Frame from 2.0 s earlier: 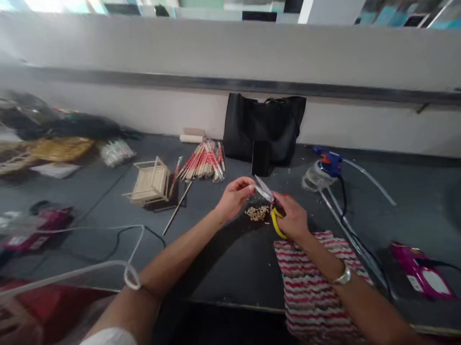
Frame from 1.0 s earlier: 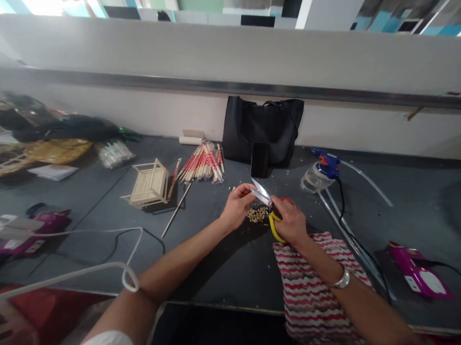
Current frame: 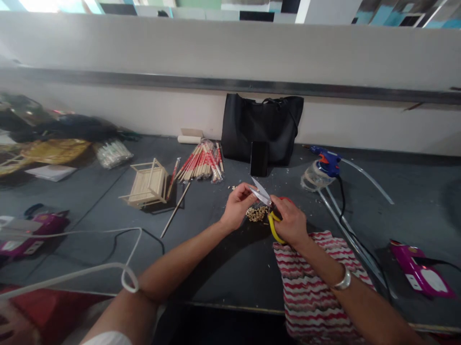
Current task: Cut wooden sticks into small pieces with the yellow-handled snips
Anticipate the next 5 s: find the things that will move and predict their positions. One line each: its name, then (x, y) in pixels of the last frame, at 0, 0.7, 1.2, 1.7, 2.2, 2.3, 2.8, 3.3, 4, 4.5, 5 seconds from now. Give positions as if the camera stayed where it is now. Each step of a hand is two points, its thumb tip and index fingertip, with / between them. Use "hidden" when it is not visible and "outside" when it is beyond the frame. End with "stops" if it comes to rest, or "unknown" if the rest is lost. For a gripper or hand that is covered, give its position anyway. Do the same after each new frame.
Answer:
yellow-handled scissors: (270, 206) (270, 206) (270, 207) (270, 206) (274, 204) (273, 205) (271, 205) (270, 206) (280, 201) (282, 199) (283, 198)
left hand: (263, 193)/(256, 194) (266, 195)/(259, 195) (265, 195)/(258, 195) (263, 195)/(255, 197) (260, 189)/(256, 192) (259, 188)/(255, 192) (258, 190)/(257, 193) (259, 191)/(256, 194) (252, 185)/(253, 188) (232, 185)/(235, 186) (250, 194)/(253, 196)
right hand: (273, 212)/(267, 197) (273, 212)/(267, 196) (271, 213)/(265, 197) (273, 213)/(265, 197) (274, 208)/(269, 194) (274, 209)/(268, 195) (274, 210)/(267, 194) (273, 210)/(265, 194) (277, 202)/(275, 192) stops

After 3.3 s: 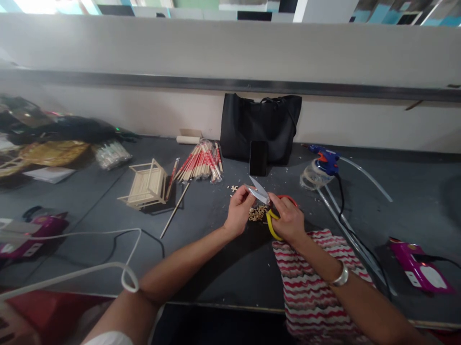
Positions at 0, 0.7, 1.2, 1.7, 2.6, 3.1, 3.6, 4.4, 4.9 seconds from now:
yellow-handled scissors: (269, 205) (280, 200) (282, 198) (283, 197) (279, 198) (273, 204) stops
small wooden piece: hidden hidden hidden hidden (268, 192) (255, 187) stops
left hand: (259, 190)/(255, 193) (251, 184)/(252, 188) (232, 185)/(235, 186) (250, 194)/(253, 195) (268, 194)/(269, 195) (260, 187)/(257, 187) (260, 189)/(256, 189) stops
right hand: (273, 210)/(265, 194) (277, 201)/(275, 192) (279, 200)/(277, 189) (278, 200)/(277, 189) (276, 201)/(274, 190) (275, 209)/(268, 192) stops

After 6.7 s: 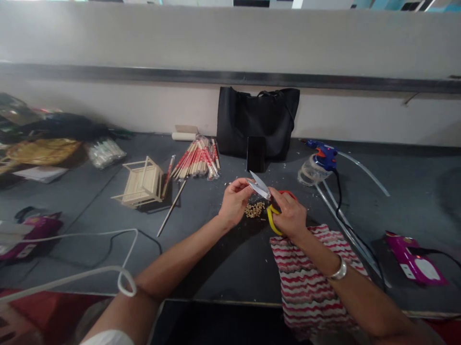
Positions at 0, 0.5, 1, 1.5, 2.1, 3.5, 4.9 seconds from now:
yellow-handled scissors: (270, 200) (270, 200) (269, 200) (274, 198) (279, 195) (275, 196) (268, 204)
left hand: (258, 188)/(250, 185) (258, 188)/(249, 186) (257, 187)/(249, 185) (257, 185)/(252, 182) (234, 189)/(238, 189) (246, 205)/(248, 208) (259, 193)/(255, 190)

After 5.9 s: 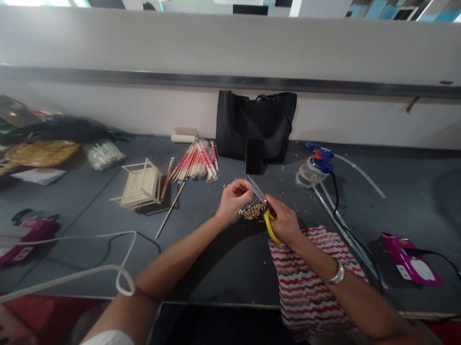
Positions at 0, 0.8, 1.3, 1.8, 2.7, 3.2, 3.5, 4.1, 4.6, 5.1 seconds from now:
yellow-handled scissors: (266, 206) (267, 204) (272, 201) (273, 200) (269, 202) (268, 203) (268, 202) (268, 203) (277, 197) (275, 196)
small wooden piece: (252, 190) (252, 189) (255, 190) (252, 184) (250, 185) (249, 187) (249, 188) (248, 186) (249, 180) hidden
left hand: (257, 193)/(250, 192) (256, 192)/(252, 190) (258, 188)/(250, 189) (255, 187)/(247, 186) (254, 188)/(245, 185) (253, 190)/(245, 186) (252, 191)/(243, 188) (252, 187)/(242, 187) (248, 183)/(245, 177) (239, 195)/(242, 196)
right hand: (268, 212)/(259, 197) (269, 209)/(262, 194) (271, 205)/(266, 194) (270, 203)/(266, 194) (272, 206)/(264, 193) (272, 207)/(265, 191) (271, 207)/(264, 192) (271, 208)/(264, 193) (274, 198)/(271, 190) (272, 198)/(271, 190)

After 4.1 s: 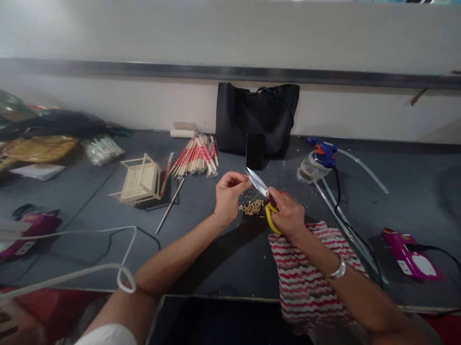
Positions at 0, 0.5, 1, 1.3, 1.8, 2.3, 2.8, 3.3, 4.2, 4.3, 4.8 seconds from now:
yellow-handled scissors: (269, 198) (277, 193) (276, 192) (276, 192) (275, 193) (269, 200) (268, 200) (266, 202) (265, 202) (266, 202) (269, 200)
left hand: (252, 182)/(242, 182) (249, 178)/(245, 172) (239, 190)/(242, 191) (246, 202)/(251, 206) (249, 203)/(247, 208) (256, 183)/(251, 182) stops
right hand: (271, 203)/(265, 189) (275, 194)/(271, 186) (273, 194)/(271, 185) (274, 194)/(271, 185) (273, 195)/(270, 186) (269, 202)/(263, 187) (268, 203)/(262, 189) (266, 205)/(260, 191) (266, 206)/(260, 192) (266, 206)/(260, 192) (268, 203)/(262, 192)

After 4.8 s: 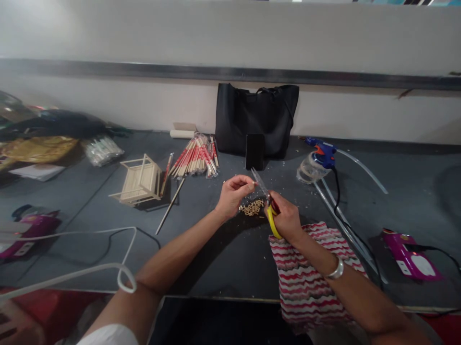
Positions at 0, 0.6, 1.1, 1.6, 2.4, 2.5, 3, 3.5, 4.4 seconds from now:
yellow-handled scissors: (269, 200) (268, 200) (268, 200) (268, 200) (276, 194) (275, 193) (276, 192) (275, 193) (273, 197)
left hand: (257, 185)/(252, 186) (256, 182)/(253, 184) (256, 184)/(254, 184) (257, 183)/(253, 185) (235, 184)/(235, 187) (234, 186)/(234, 188) (236, 199)/(239, 203) (232, 206)/(238, 211) (258, 184)/(257, 185)
right hand: (268, 204)/(262, 192) (268, 204)/(262, 190) (270, 204)/(264, 191) (271, 205)/(264, 190) (273, 195)/(270, 187) (273, 195)/(270, 187) (273, 195)/(270, 186) (272, 196)/(269, 187) (270, 200)/(267, 187)

